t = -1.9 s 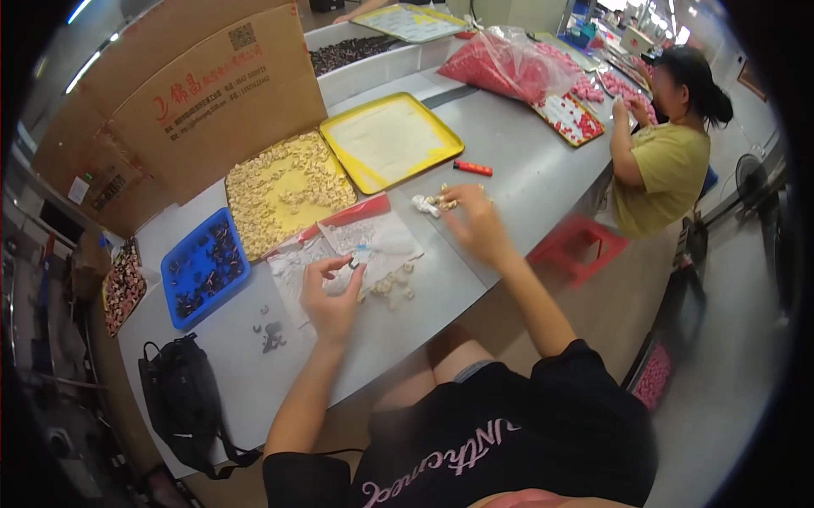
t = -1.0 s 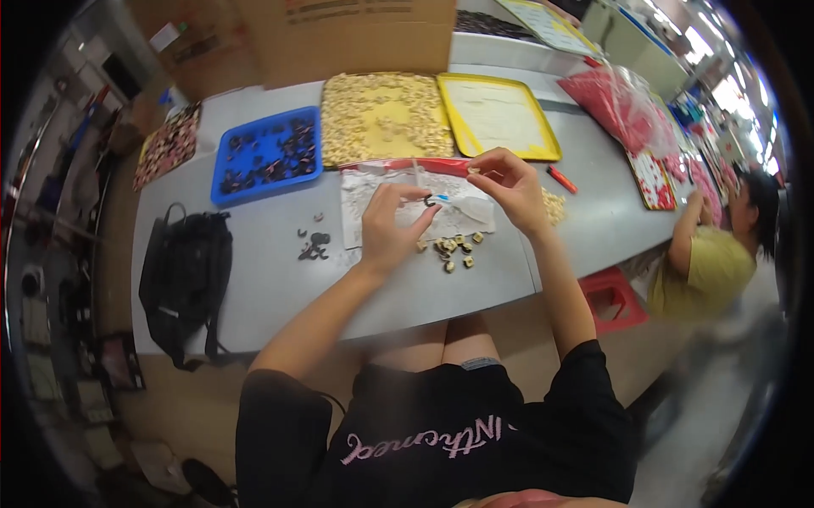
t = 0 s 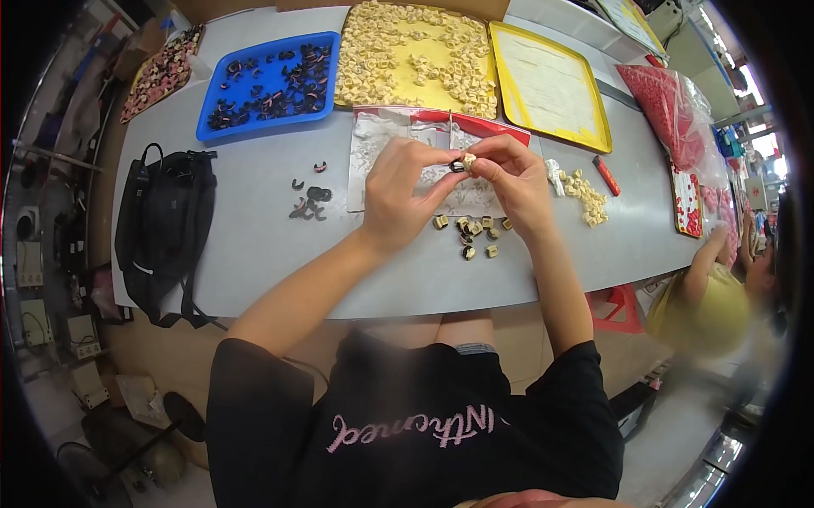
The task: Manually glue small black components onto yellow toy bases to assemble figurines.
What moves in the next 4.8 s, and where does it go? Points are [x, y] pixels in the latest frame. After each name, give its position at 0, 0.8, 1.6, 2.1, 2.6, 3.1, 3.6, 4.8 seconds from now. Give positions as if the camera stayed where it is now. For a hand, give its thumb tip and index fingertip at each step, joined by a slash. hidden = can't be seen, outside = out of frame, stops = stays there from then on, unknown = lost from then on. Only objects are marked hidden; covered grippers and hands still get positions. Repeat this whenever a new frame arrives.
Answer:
black curved toy component: [455, 165] [467, 180] [467, 189] [472, 183] [464, 196] [453, 166] [456, 177] [452, 185]
small yellow toy base: [469, 161] [474, 180] [474, 189] [476, 181] [466, 194] [458, 164] [462, 175] [458, 184]
left hand: [460, 176]/[450, 156] [467, 188]/[459, 168] [464, 200]/[466, 170] [469, 195]/[458, 146] [466, 200]/[460, 156] [457, 185]/[434, 132] [458, 184]/[454, 159] [458, 192]/[452, 159]
right hand: [473, 164]/[471, 152] [477, 180]/[491, 154] [478, 187]/[484, 159] [479, 190]/[469, 170] [470, 200]/[464, 181] [474, 185]/[470, 162] [469, 188]/[472, 166] [466, 196]/[482, 167]

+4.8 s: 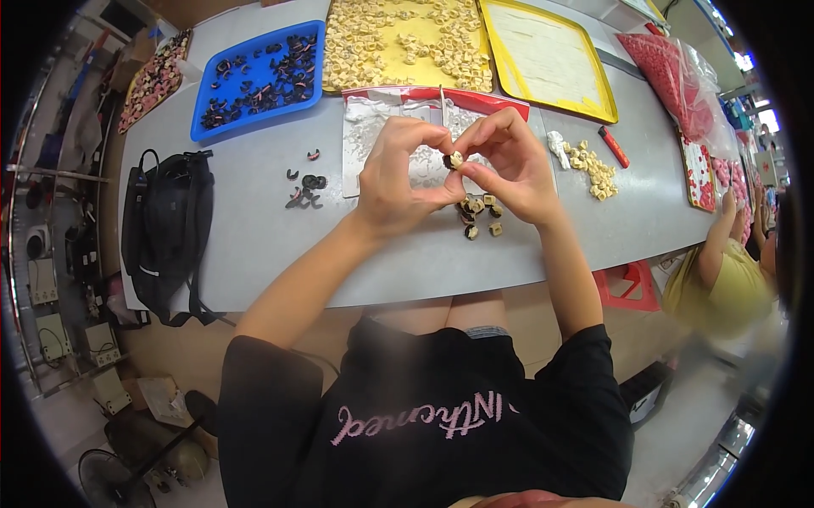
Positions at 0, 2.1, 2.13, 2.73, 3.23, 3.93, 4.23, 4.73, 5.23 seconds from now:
small yellow toy base: [455, 160] hidden hidden hidden [450, 204] stops
white glue bottle with blue nozzle: hidden [527, 101] [523, 97] [542, 97] [548, 95] [543, 100] [531, 104] [531, 110] [530, 111]
black curved toy component: [313, 155] [300, 128] [304, 125] [455, 141] [467, 151] stops
left hand: [456, 168]/[444, 134] [314, 127]/[315, 122] [319, 123]/[322, 117] [450, 155]/[446, 134] [460, 165]/[454, 142] [461, 161]/[457, 138] [467, 161]/[465, 138] stops
right hand: [463, 171]/[478, 140] [510, 86]/[517, 76] [509, 86]/[513, 77] [530, 93]/[530, 80] [578, 89]/[543, 81] [572, 91]/[534, 84] [556, 92]/[522, 92] [550, 96]/[519, 97] [548, 99]/[518, 99]

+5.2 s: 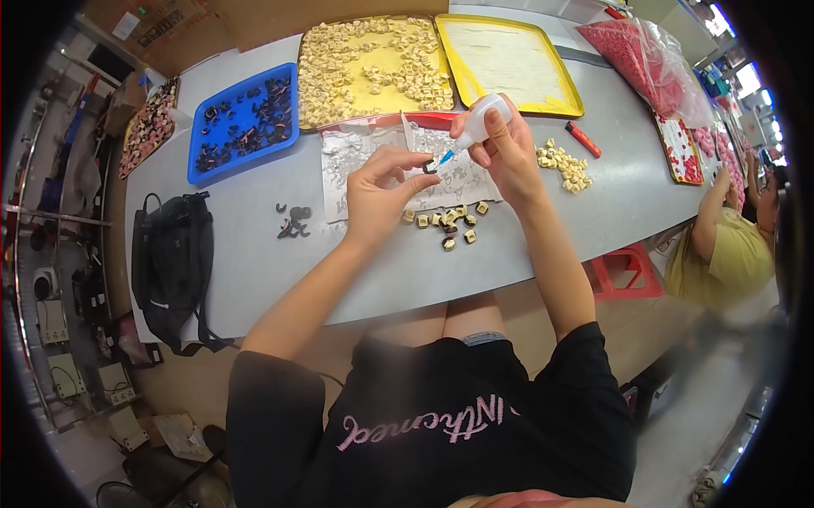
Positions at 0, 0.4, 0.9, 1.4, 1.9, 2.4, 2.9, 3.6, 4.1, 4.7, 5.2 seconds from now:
white glue bottle with blue nozzle: [482, 121] [485, 117] [485, 117] [485, 118] [490, 118] [482, 120] [516, 97] [481, 158] [481, 158] [481, 158] hidden
black curved toy component: [429, 168] [427, 165] [431, 167] [430, 168] [432, 170] [429, 168] [418, 161] [397, 140] [409, 146] [422, 154] [409, 156]
left hand: [436, 183]/[430, 159] [434, 181]/[429, 156] [438, 184]/[431, 161] [439, 184]/[432, 161] [440, 187]/[432, 162] [435, 185]/[430, 160] [425, 174]/[419, 155] [407, 150]/[396, 130] [417, 157]/[407, 140] [428, 165]/[419, 146] [416, 166]/[405, 149]
right hand: [496, 106]/[472, 112] [496, 102]/[481, 112] [500, 102]/[482, 111] [500, 103]/[476, 108] [504, 104]/[485, 111] [492, 105]/[479, 115] [533, 80]/[512, 83] [498, 176]/[510, 153] [546, 182]/[548, 169] [552, 174]/[553, 168] [438, 122]/[441, 108]

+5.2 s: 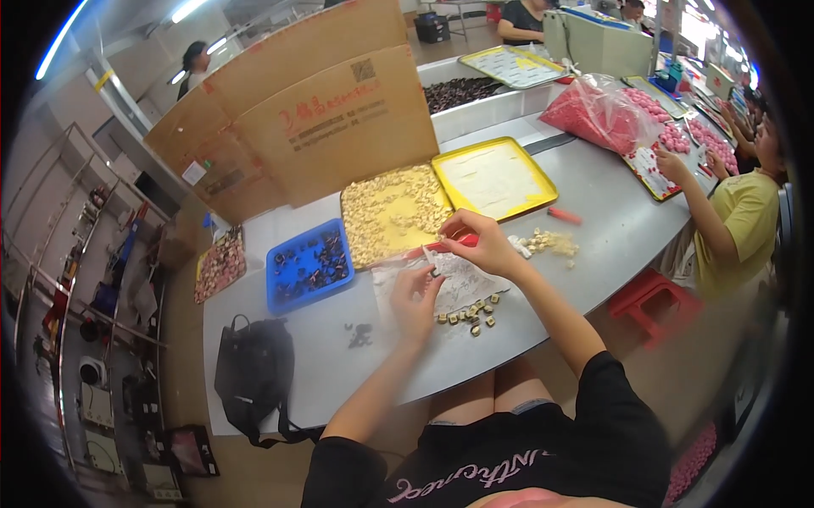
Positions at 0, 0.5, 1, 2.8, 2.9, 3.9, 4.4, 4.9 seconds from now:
black curved toy component: [435, 273] [426, 265] [368, 258] [421, 258] [421, 259] [431, 263] [434, 264] [444, 272]
small yellow toy base: [441, 237] [434, 251] [371, 252] [440, 235] [440, 236] [438, 258] [438, 261] [449, 270]
left hand: [442, 279]/[432, 268] [434, 272]/[424, 260] [379, 257]/[367, 251] [428, 265]/[415, 253] [429, 267]/[417, 253] [440, 272]/[428, 255] [442, 274]/[431, 255] [448, 281]/[437, 264]
right hand: [448, 244]/[448, 233] [443, 254]/[439, 247] [436, 266]/[432, 258] [444, 237]/[438, 231] [443, 239]/[438, 233] [439, 259]/[436, 256] [441, 260]/[437, 250] [451, 270]/[435, 249]

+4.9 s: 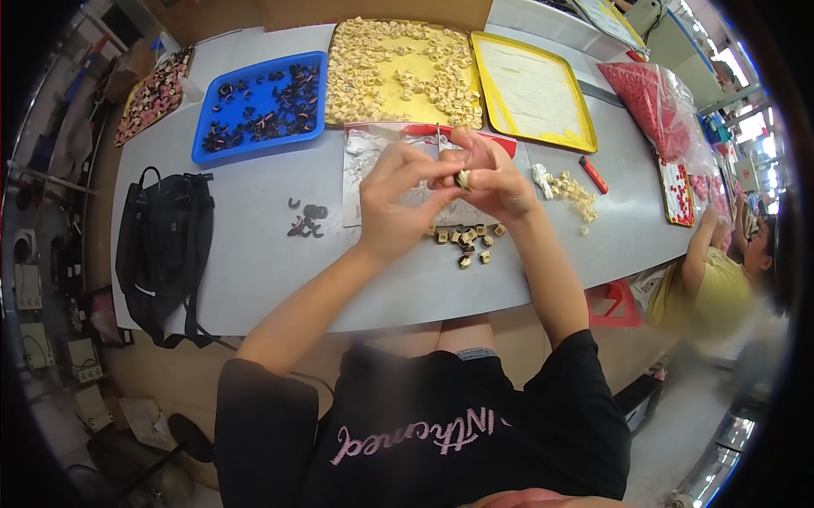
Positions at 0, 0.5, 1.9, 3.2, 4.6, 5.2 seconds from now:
black curved toy component: [458, 179] [471, 223] [437, 164] [453, 176] [435, 151] [442, 158]
small yellow toy base: [466, 179] [478, 221] [440, 159] [456, 171] [440, 147] [446, 154]
left hand: [455, 192]/[455, 165] [469, 226]/[467, 212] [446, 166]/[442, 146] [441, 180]/[452, 168] [433, 166]/[425, 145] [437, 167]/[439, 151]
right hand: [471, 182]/[453, 141] [488, 229]/[470, 170] [449, 180]/[431, 151] [453, 184]/[445, 163] [446, 166]/[437, 139] [448, 170]/[440, 147]

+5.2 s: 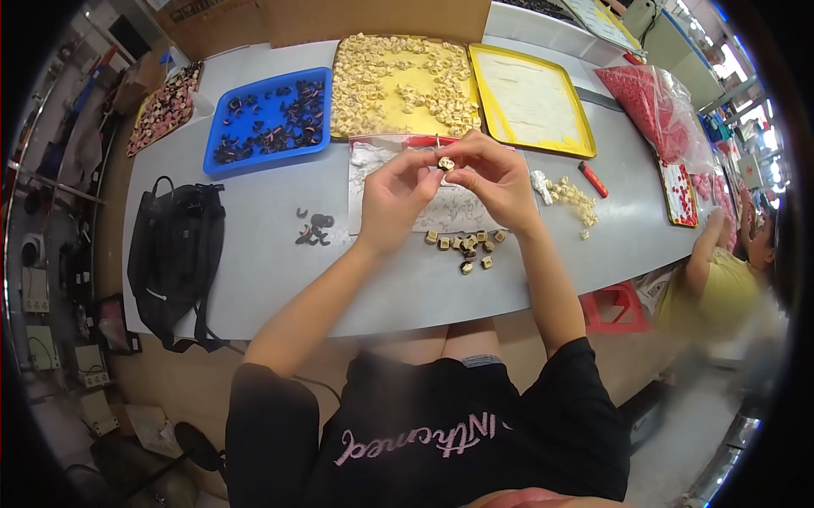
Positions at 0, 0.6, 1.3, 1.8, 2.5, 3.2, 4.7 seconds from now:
black curved toy component: [443, 166] [443, 182] [446, 181] [446, 185] [446, 174] [451, 167] [442, 177]
small yellow toy base: [446, 163] [446, 178] [449, 176] [449, 181] [451, 172] [459, 166] [443, 171]
left hand: [439, 175]/[440, 160] [436, 180]/[450, 171] [441, 178]/[448, 182] [442, 182]/[448, 181] [441, 178]/[449, 167] [449, 180]/[451, 159] [433, 178]/[452, 170]

